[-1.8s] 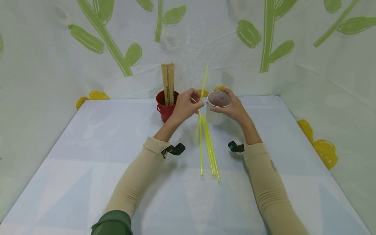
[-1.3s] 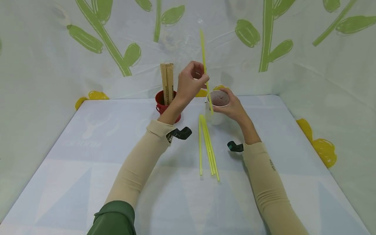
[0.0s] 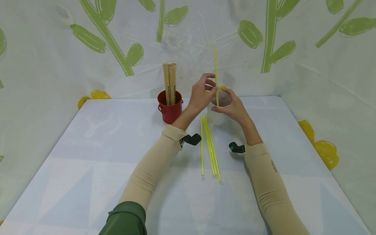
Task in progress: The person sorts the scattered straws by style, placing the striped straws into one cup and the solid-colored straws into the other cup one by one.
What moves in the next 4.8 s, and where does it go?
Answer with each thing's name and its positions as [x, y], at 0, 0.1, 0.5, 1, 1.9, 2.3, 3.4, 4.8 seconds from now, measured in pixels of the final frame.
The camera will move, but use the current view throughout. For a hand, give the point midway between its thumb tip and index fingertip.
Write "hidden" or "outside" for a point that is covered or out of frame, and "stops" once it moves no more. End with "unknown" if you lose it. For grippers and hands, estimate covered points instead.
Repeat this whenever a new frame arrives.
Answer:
yellow wrapped straw: [202, 146] [202, 146] [202, 146] [202, 146] [202, 146] [202, 146] [194, 143] [191, 144]
left hand: [216, 81] [216, 82] [215, 86] [206, 97] [203, 112] [201, 119] [196, 128] [195, 130]

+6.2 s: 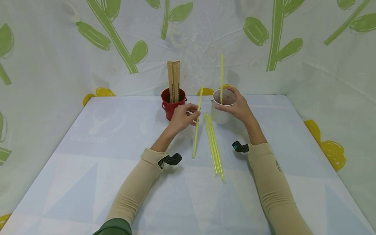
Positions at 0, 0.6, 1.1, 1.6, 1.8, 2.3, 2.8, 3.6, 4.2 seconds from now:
yellow wrapped straw: [197, 122] [198, 112] [200, 108] [210, 93] [212, 78] [213, 61] [215, 77] [225, 84] [229, 82]
left hand: [199, 111] [198, 104] [200, 101] [209, 82] [211, 67] [212, 51] [214, 68] [220, 82] [212, 92]

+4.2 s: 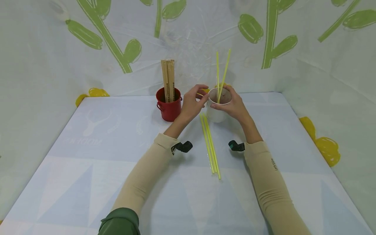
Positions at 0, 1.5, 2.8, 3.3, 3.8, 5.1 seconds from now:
yellow wrapped straw: [207, 144] [207, 144] [206, 144] [201, 145] [198, 145] [195, 140]
left hand: [207, 91] [201, 113] [203, 123] [201, 129] [200, 129] [199, 122]

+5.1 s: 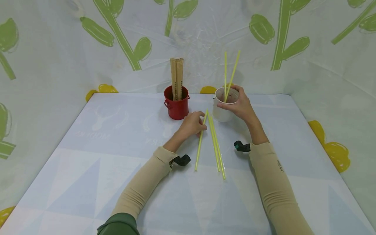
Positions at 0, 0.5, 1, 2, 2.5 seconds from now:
yellow wrapped straw: [201, 140] [203, 131] [205, 127] [208, 104] [211, 79]
left hand: [205, 122] [205, 114] [206, 111] [208, 90] [210, 64]

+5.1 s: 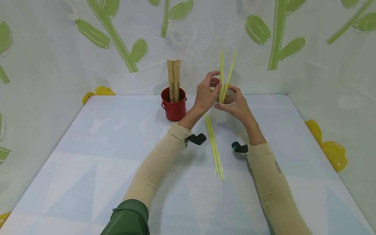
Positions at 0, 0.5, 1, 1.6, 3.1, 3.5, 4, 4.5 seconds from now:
left hand: [220, 77] [219, 78] [214, 82] [209, 86] [200, 99] [206, 108] [208, 119] [209, 126]

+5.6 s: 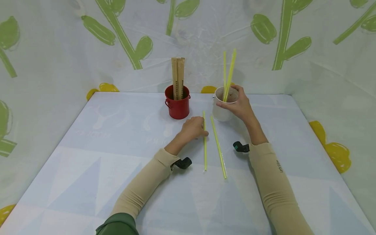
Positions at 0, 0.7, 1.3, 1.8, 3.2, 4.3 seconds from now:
yellow wrapped straw: [205, 140] [199, 139] [199, 139] [199, 135] [209, 108] [209, 64]
left hand: [205, 132] [203, 130] [203, 126] [203, 121] [209, 94] [207, 55]

